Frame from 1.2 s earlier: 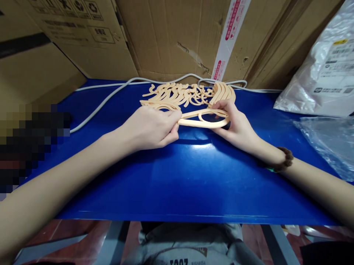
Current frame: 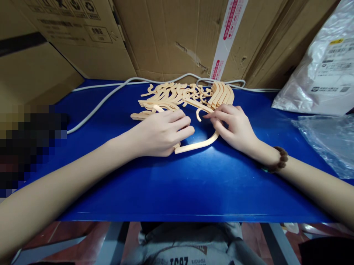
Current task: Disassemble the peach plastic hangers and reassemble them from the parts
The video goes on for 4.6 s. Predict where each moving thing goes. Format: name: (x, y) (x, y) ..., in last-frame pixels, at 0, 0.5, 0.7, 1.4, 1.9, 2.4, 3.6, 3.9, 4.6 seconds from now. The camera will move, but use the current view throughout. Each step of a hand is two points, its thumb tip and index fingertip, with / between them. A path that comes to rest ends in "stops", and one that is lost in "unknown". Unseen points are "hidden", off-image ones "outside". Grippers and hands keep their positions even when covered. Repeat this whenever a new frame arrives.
peach folding plastic hanger: (204, 131) (206, 133) (206, 133) (207, 133) (210, 133) (206, 134) (188, 137) (186, 138) (183, 139)
left hand: (177, 134)/(184, 134) (187, 134)/(189, 126) (188, 137)/(187, 129) (189, 134)/(183, 134) (198, 165)/(189, 143) (193, 141)/(190, 139) (188, 129)/(188, 131) (187, 127)/(185, 129) (157, 80)/(151, 84)
right hand: (213, 118)/(203, 118) (212, 118)/(208, 119) (211, 118)/(210, 121) (211, 119)/(210, 120) (211, 121)/(210, 122) (207, 123)/(209, 130) (199, 141)/(209, 139) (198, 155)/(210, 149) (208, 126)/(197, 119)

